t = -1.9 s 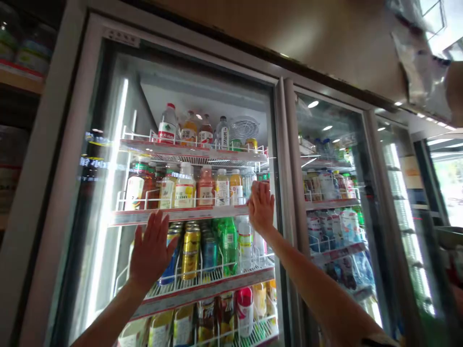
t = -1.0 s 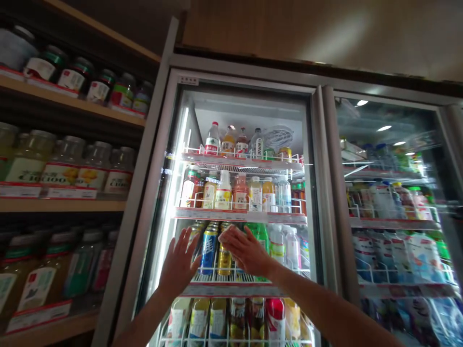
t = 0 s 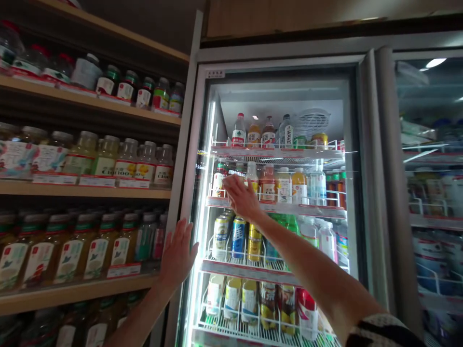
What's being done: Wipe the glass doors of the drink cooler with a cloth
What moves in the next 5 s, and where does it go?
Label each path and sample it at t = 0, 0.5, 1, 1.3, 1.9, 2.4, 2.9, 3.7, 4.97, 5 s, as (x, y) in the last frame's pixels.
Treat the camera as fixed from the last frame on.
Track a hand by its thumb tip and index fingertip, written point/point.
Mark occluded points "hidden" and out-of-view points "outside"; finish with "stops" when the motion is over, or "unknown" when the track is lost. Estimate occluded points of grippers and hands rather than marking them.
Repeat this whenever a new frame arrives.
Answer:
small pale cloth: (231, 184) (281, 195) (341, 229) (356, 207) (305, 255) (271, 243) (269, 204) (231, 216) (306, 165) (319, 166)
left hand: (196, 243)/(192, 223) (240, 244)/(239, 225) (262, 252)/(261, 233) (266, 253)/(262, 233) (261, 262)/(258, 239) (229, 256)/(224, 236) (223, 259)/(223, 239) (204, 253)/(200, 234) (223, 203)/(222, 186) (224, 202)/(223, 185)
right hand: (230, 208)/(220, 194) (277, 221)/(270, 206) (333, 241)/(334, 223) (344, 226)/(350, 208) (314, 259)/(301, 243) (279, 255)/(265, 240) (267, 230)/(257, 214) (233, 243)/(222, 226) (294, 173)/(297, 157) (302, 173)/(307, 156)

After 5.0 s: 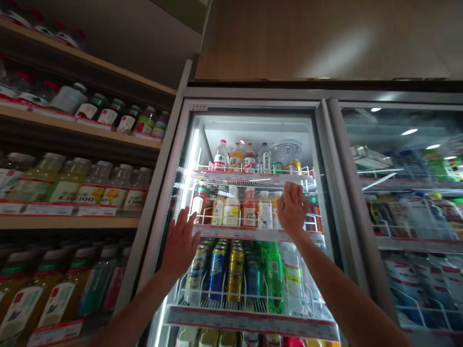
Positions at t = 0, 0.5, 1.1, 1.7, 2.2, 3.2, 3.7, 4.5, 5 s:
small pale cloth: (291, 193) (320, 203) (275, 214) (267, 225) (300, 238) (302, 245) (271, 250) (275, 231) (255, 225)
left hand: (197, 232)/(196, 213) (221, 230)/(214, 213) (222, 231)/(214, 212) unknown
right hand: (276, 199)/(280, 183) (304, 208)/(311, 194) (272, 228)/(272, 211) (266, 240)/(263, 223) (288, 250)/(288, 233) (287, 258)/(287, 239) (278, 264)/(272, 245) (267, 250)/(263, 232) (253, 240)/(253, 221)

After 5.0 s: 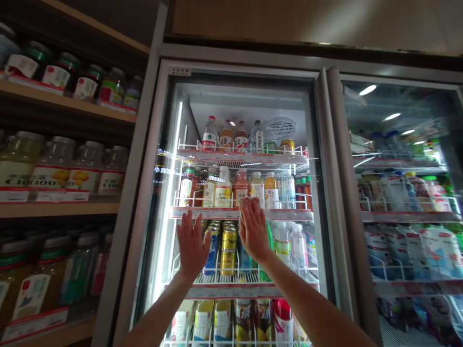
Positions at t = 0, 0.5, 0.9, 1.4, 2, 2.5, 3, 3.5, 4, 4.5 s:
small pale cloth: (249, 205) (246, 209) (199, 200) (209, 214) (194, 203) (197, 199) (204, 191) (231, 189) (188, 172) (201, 174)
left hand: (210, 230)/(204, 213) (249, 220)/(246, 211) (207, 213)/(206, 197) (209, 224)/(211, 206) (204, 217)/(203, 200) (208, 211)/(207, 193) (216, 203)/(215, 186) (230, 199)/(235, 184) (209, 182)/(204, 166) (215, 185)/(212, 168)
right hand: (246, 219)/(246, 201) (260, 224)/(261, 205) (267, 217)/(265, 201) (269, 217)/(266, 203) (270, 217)/(266, 202) (271, 217)/(266, 202) (271, 218)/(266, 203) (283, 209)/(279, 196) stops

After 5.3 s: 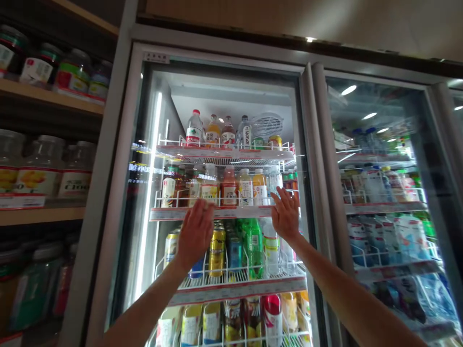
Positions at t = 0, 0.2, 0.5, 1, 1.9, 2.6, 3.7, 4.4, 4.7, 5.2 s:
small pale cloth: (204, 208) (157, 210) (169, 227) (150, 238) (176, 242) (174, 234) (184, 183) (222, 184) (230, 180) (237, 180)
left hand: (205, 222)/(209, 204) (182, 222)/(178, 202) (180, 239)/(182, 221) (174, 249)/(163, 233) (188, 255)/(184, 237) (186, 245)/(186, 226) (198, 196)/(196, 177) (221, 197)/(230, 182) (226, 193)/(233, 177) (237, 195)/(244, 180)

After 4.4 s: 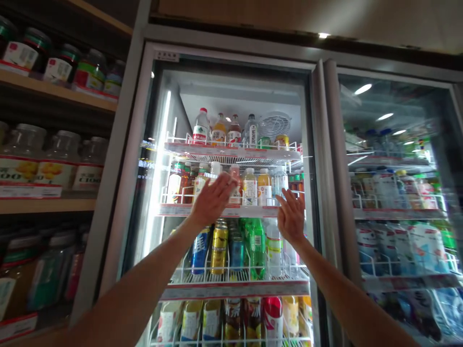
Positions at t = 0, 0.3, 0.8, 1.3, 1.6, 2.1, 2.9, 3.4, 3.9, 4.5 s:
small pale cloth: (226, 182) (234, 179) (241, 179) (209, 167) (233, 177) (269, 177) (243, 158) (266, 176) (251, 207) (317, 223)
left hand: (225, 195)/(234, 181) (230, 191)/(237, 175) (241, 194)/(249, 179) (226, 180)/(224, 161) (239, 194)/(239, 171) (216, 216)/(202, 193) stops
right hand: (280, 207)/(274, 196) (280, 207)/(274, 197) (281, 207)/(274, 197) (280, 207)/(274, 197) (269, 201)/(265, 187) (268, 188)/(265, 176) (238, 169)/(235, 154) (263, 186)/(261, 170) (257, 227)/(249, 211) (295, 230)/(305, 214)

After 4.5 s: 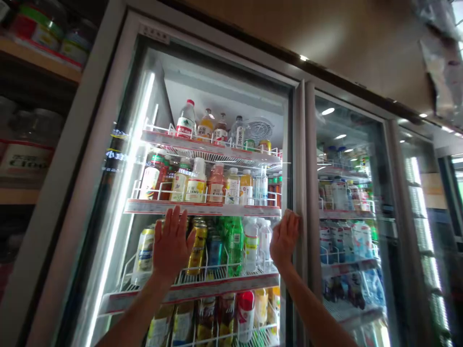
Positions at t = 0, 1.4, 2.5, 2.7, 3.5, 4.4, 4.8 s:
small pale cloth: (291, 220) (230, 241) (221, 215) (188, 275) (127, 272) (200, 325) (235, 305)
right hand: (272, 227)/(281, 213) (231, 261)/(227, 242) (213, 247)/(207, 227) (193, 291)/(175, 276) (133, 310)/(106, 292) (209, 334)/(188, 329) (240, 314)/(225, 300)

